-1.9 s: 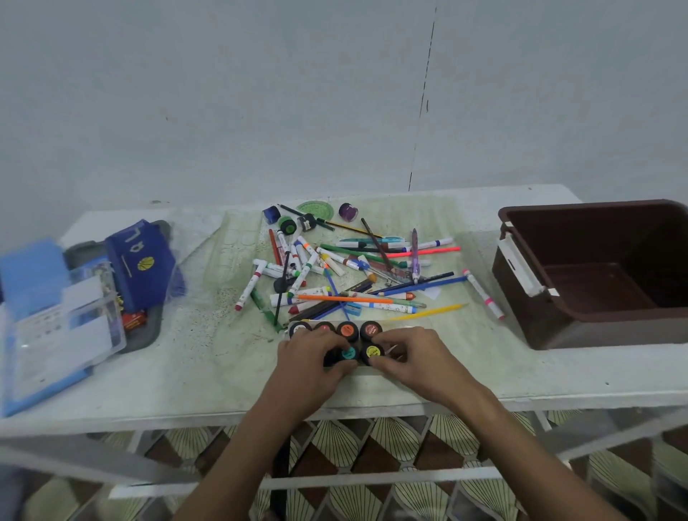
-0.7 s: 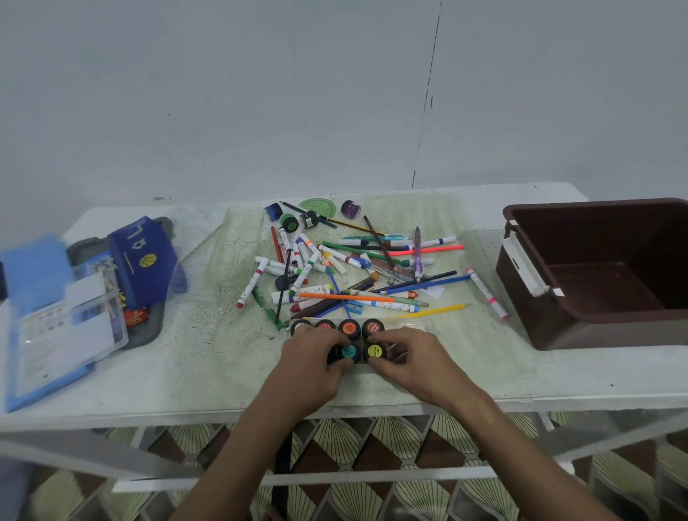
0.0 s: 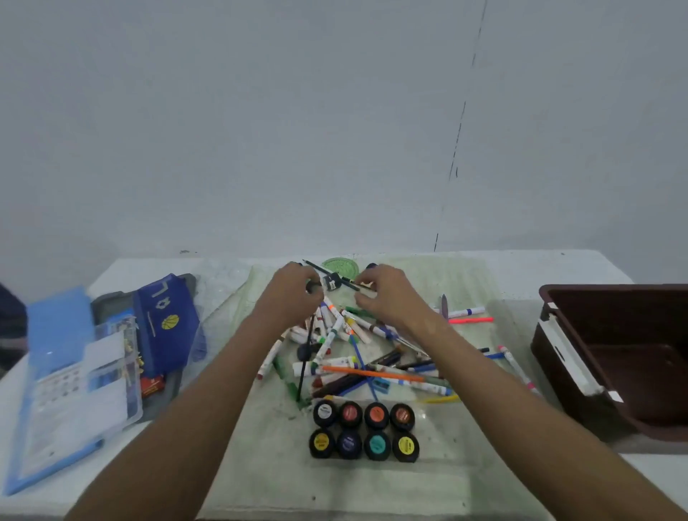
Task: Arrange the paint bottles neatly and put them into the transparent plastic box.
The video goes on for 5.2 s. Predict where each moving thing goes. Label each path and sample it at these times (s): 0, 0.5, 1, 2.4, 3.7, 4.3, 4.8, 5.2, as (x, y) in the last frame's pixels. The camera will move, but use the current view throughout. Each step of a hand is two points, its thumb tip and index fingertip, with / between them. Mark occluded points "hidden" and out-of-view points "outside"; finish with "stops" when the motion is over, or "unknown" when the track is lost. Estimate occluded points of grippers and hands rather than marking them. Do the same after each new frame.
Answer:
blue paint bottle: (299, 274) (298, 266) (298, 261) (426, 414) hidden hidden (426, 412) (426, 412)
black paint bottle: (332, 281) (332, 277) (337, 270) (454, 416) hidden hidden (453, 414) (453, 414)
green paint bottle: (312, 283) (312, 283) (312, 283) (312, 283) (315, 277) (316, 267) (371, 311) (428, 416)
purple paint bottle: (376, 275) (376, 275) (376, 275) (376, 275) (370, 266) (366, 263) (400, 315) (474, 423)
left hand: (318, 287)/(318, 283) (301, 267)/(306, 258) (300, 263)/(303, 256) (442, 424)/(433, 393) (324, 272)/(317, 262) (324, 260)/(324, 265) (381, 324)/(377, 302) (445, 438)/(438, 408)
right hand: (357, 293)/(355, 280) (328, 283)/(325, 273) (334, 279)/(334, 273) (449, 432)/(446, 395) (364, 268)/(364, 258) (360, 268)/(360, 260) (389, 328)/(393, 308) (460, 442)/(463, 406)

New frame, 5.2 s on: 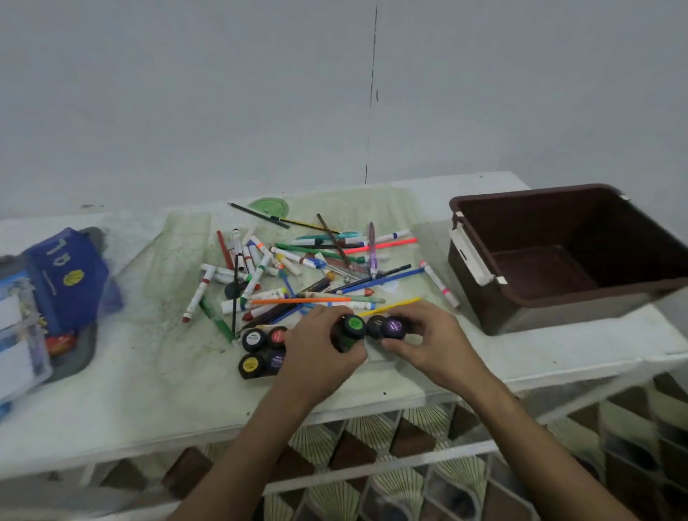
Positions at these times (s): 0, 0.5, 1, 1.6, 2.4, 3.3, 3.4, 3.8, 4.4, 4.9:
green paint bottle: (351, 328) (360, 348) (357, 350) (359, 353) hidden hidden hidden hidden (358, 350) (358, 350)
purple paint bottle: (393, 328) (389, 347) (383, 349) (386, 349) hidden hidden hidden hidden (383, 347) (383, 347)
clear plastic lid: hidden hidden hidden hidden (158, 249) (161, 230) (157, 221) (214, 199) (323, 266) (319, 328)
left hand: (365, 342)/(359, 318) (375, 361)/(361, 331) (375, 363)/(351, 329) (367, 364)/(355, 341) (122, 261)/(110, 252) (119, 242)/(113, 221) (112, 232)/(104, 214) (157, 184)/(163, 188) (281, 256)/(278, 255) (284, 369)/(261, 306)
right hand: (381, 345)/(382, 314) (374, 369)/(379, 329) (370, 373)/(374, 330) (373, 364)/(376, 330) (176, 230)/(172, 222) (179, 216)/(191, 192) (176, 195)/(194, 182) (235, 141)/(258, 154) (363, 256)/(365, 231) (365, 354)/(363, 292)

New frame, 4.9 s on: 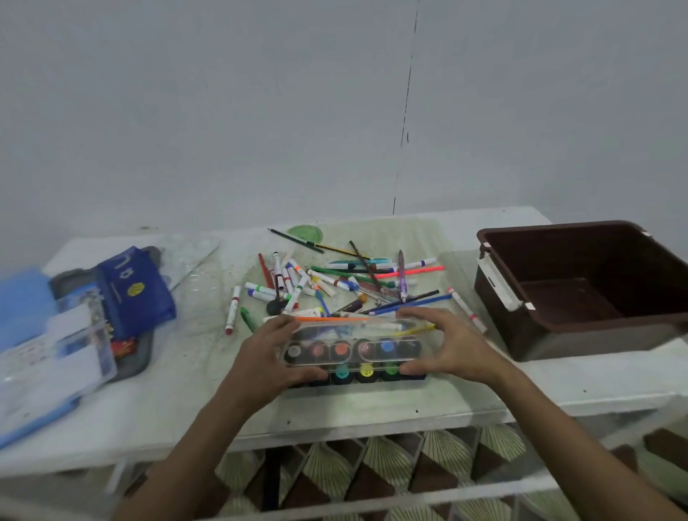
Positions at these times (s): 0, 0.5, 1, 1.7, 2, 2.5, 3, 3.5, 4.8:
teal paint bottle: (342, 373) (342, 373) (342, 373) (342, 373) (342, 373) (342, 373) (343, 363) (488, 241) (570, 267)
yellow paint bottle: (367, 371) (367, 371) (367, 371) (367, 371) (367, 371) (367, 371) (367, 362) (514, 241) (588, 266)
blue paint bottle: (388, 347) (388, 347) (388, 347) (388, 347) (388, 347) (388, 347) (387, 337) (535, 217) (607, 247)
black paint bottle: (411, 345) (411, 345) (411, 345) (411, 345) (411, 345) (411, 345) (411, 336) (557, 217) (609, 250)
green paint bottle: (391, 370) (391, 370) (391, 370) (391, 370) (391, 370) (391, 370) (392, 360) (547, 238) (615, 263)
purple paint bottle: (416, 365) (416, 365) (416, 365) (416, 365) (416, 365) (416, 365) (417, 358) (584, 235) (649, 258)
clear plastic lid: (357, 344) (358, 355) (357, 357) (354, 359) (355, 360) (353, 358) (353, 350) (512, 224) (587, 255)
clear plastic box of paint bottles: (354, 365) (354, 365) (354, 365) (354, 365) (354, 365) (354, 365) (354, 357) (499, 236) (578, 263)
left hand: (330, 378)/(303, 322) (334, 390)/(306, 324) (328, 390)/(302, 331) (288, 358)/(289, 375) (287, 360)/(279, 356) (304, 365)/(275, 344) (316, 394)/(295, 328) (462, 266)/(419, 211) (549, 284)/(500, 245)
right hand: (400, 370)/(397, 312) (402, 389)/(400, 321) (398, 386)/(393, 330) (420, 359)/(433, 339) (420, 361)/(435, 338) (408, 369)/(425, 326) (404, 386)/(406, 321) (565, 265)/(547, 206) (627, 281)/(591, 244)

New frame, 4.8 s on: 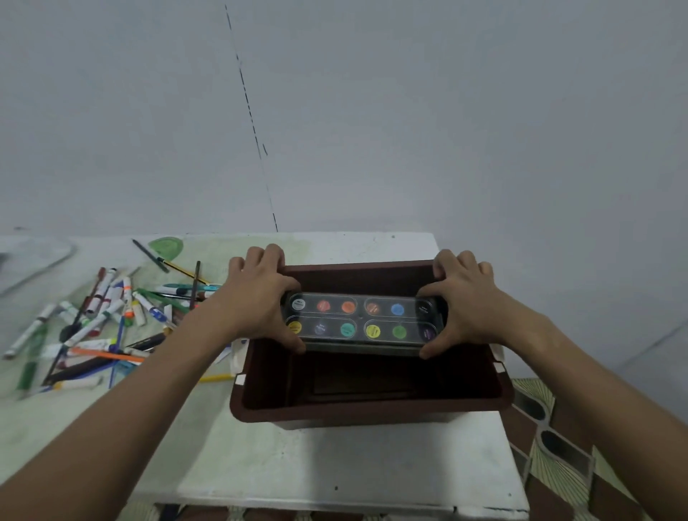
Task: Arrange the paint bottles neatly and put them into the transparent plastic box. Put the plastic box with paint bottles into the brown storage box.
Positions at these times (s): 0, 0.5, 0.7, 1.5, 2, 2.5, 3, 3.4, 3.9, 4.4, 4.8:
blue paint bottle: (398, 309) (390, 320) (388, 318) (388, 317) (388, 319) (347, 316) hidden hidden hidden hidden hidden
black paint bottle: (424, 309) (415, 320) hidden hidden hidden hidden hidden hidden hidden hidden hidden
green paint bottle: (399, 332) (392, 340) (391, 339) (391, 336) (392, 337) (353, 335) hidden hidden hidden hidden hidden
purple paint bottle: (427, 333) (417, 340) hidden hidden hidden (372, 334) hidden hidden hidden hidden hidden
clear plastic lid: (360, 319) (355, 329) (356, 328) (356, 327) (357, 328) (342, 328) stops
clear plastic box of paint bottles: (360, 325) (355, 335) (356, 335) (357, 334) (357, 334) (341, 334) stops
left hand: (311, 350)/(301, 289) (305, 360)/(298, 297) (306, 359)/(293, 297) (304, 353)/(295, 311) (305, 352)/(301, 306) (181, 243)/(186, 237) outside outside outside outside outside/(0, 341)
right hand: (413, 356)/(411, 298) (407, 362)/(423, 321) (406, 358)/(422, 317) (412, 352)/(430, 313) (405, 350)/(414, 312) (220, 241)/(220, 233) outside/(1, 295) outside/(18, 299) (11, 315)/(32, 295) (25, 278)/(33, 270) (65, 372)/(63, 366)

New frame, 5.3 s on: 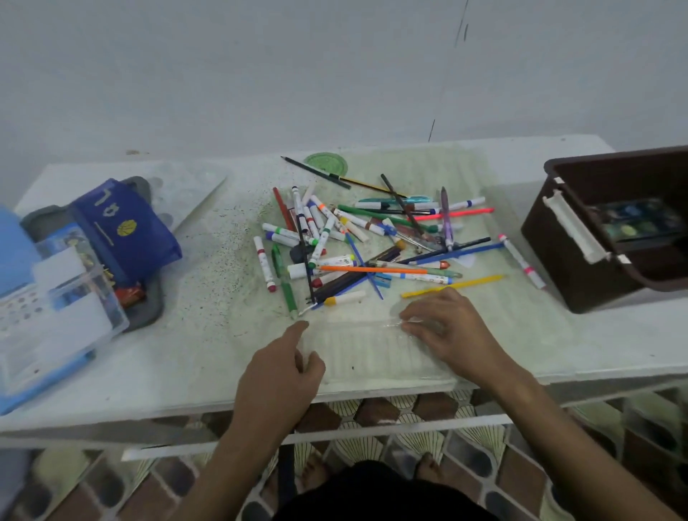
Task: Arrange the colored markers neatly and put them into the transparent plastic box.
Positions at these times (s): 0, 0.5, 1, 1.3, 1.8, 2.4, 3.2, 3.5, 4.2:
clear ridged plastic tray: (363, 346) (377, 326) stops
short white marker with red tip: hidden (331, 279) (322, 278) (321, 276) (302, 298) (322, 337) stops
short white marker with yellow tip: (345, 299) (345, 299) (336, 298) (336, 297) (344, 292) (333, 331) stops
left hand: (316, 346)/(308, 310) (321, 319)/(306, 299) (319, 276)/(319, 279) (319, 277)/(317, 280) (298, 274)/(295, 266) (328, 309)/(317, 318) (325, 327)/(324, 315) (324, 323)/(324, 310) (280, 241)/(272, 236)
right hand: (401, 325)/(399, 316) (418, 316)/(418, 296) (347, 292)/(345, 292) (346, 293)/(347, 294) (342, 291)/(352, 295) (337, 319)/(337, 323) (332, 335)/(326, 317) (331, 334)/(323, 311) (326, 212)/(326, 215)

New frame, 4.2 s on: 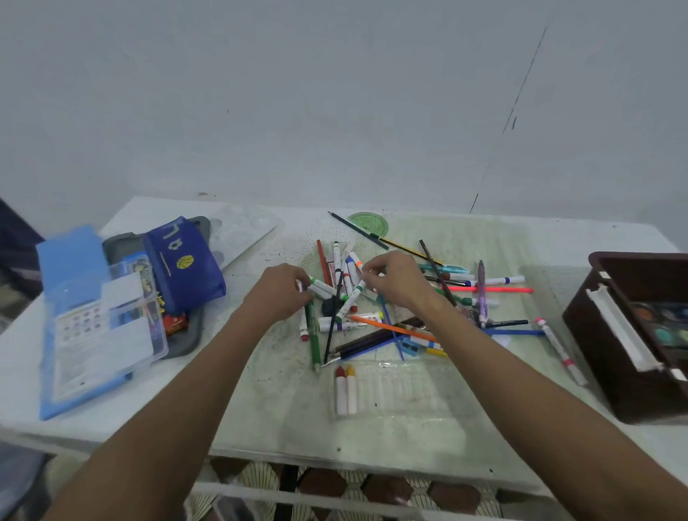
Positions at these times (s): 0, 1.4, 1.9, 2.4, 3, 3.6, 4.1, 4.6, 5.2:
short white marker with indigo tip: (312, 290) (320, 271) (357, 386) stops
short white marker with blue tip: hidden (356, 268) (372, 385) stops
short white marker with green tip: hidden hidden hidden hidden hidden hidden (370, 293) (372, 287) (389, 285)
left hand: (315, 292)/(308, 286) (322, 279)/(315, 274) (363, 389)/(363, 377) (371, 381)/(365, 371) (365, 395)/(360, 380) (358, 371)/(361, 357) (345, 253)/(338, 243) (352, 253)/(347, 250) (352, 253)/(353, 252)
right hand: (363, 271)/(362, 273) (360, 279)/(364, 280) (376, 391)/(370, 388) (374, 391)/(370, 376) (376, 392)/(370, 367) (374, 377)/(371, 360) (366, 299)/(370, 286) (367, 291)/(371, 284) (385, 292)/(385, 280)

